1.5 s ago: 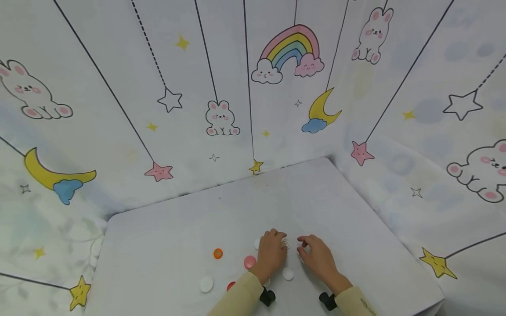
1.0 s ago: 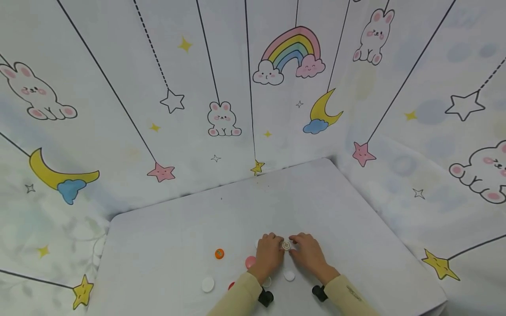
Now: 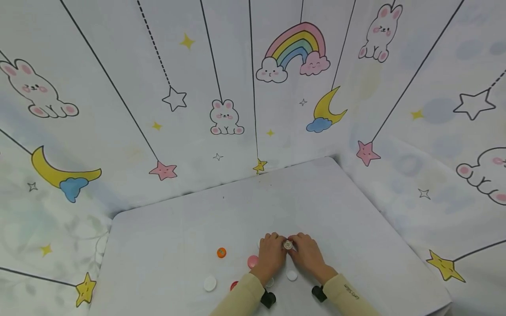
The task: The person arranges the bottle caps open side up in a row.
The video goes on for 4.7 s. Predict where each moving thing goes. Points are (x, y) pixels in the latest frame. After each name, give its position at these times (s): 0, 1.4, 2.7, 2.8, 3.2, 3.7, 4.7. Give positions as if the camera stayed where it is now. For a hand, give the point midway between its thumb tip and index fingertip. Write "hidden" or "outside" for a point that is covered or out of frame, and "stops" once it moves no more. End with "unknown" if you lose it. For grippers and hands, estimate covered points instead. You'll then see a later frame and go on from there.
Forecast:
left hand: (288, 245) (289, 240) (287, 242) (287, 244) (288, 247) (287, 254) (272, 242)

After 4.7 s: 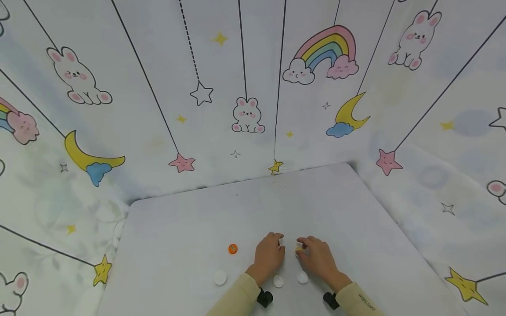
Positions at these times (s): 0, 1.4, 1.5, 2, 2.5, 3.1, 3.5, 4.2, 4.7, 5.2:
left hand: (285, 243) (271, 245) (272, 245) (272, 245) (272, 243) (272, 241) (272, 241) (272, 238) stops
right hand: (299, 248) (278, 245) (278, 245) (278, 245) (278, 243) (277, 241) stops

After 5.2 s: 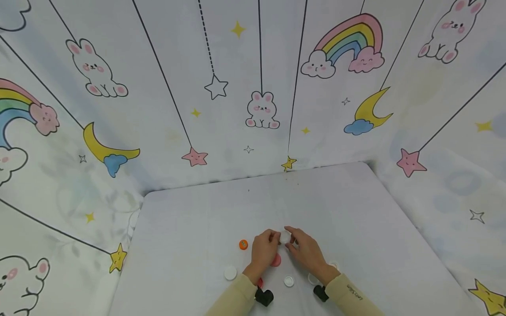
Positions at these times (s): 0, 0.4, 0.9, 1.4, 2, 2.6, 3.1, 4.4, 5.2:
left hand: (282, 236) (282, 236) (282, 240) (282, 243) (282, 245) (282, 246) (278, 247) (271, 260) (272, 260)
right hand: (288, 238) (288, 239) (288, 241) (288, 242) (289, 244) (289, 244) (287, 246) (275, 262) (275, 260)

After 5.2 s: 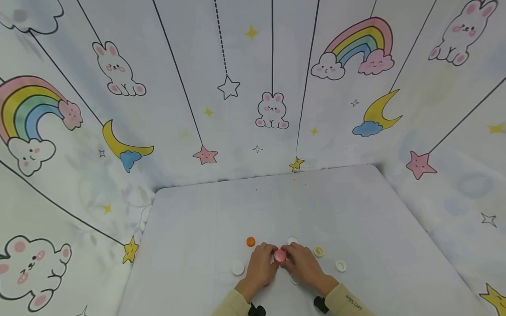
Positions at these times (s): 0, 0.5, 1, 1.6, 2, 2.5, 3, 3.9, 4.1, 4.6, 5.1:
left hand: (279, 257) (279, 252) (277, 247) (279, 246) (277, 246) (281, 244) (280, 248) (280, 251) (279, 252) (278, 255) (279, 257)
right hand: (282, 258) (283, 253) (282, 248) (282, 246) (281, 248) (283, 248) (283, 249) (283, 252) (282, 253) (282, 255) (283, 257)

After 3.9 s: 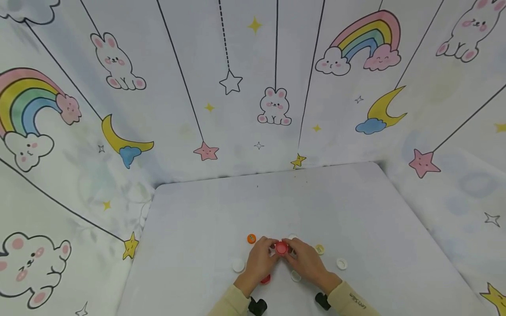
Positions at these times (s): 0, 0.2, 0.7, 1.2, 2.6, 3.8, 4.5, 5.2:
left hand: (281, 249) (280, 250) (279, 253) (280, 255) (270, 249) (242, 241) (245, 239) (248, 239)
right hand: (284, 250) (284, 251) (283, 253) (284, 255) (280, 249) (252, 240) stops

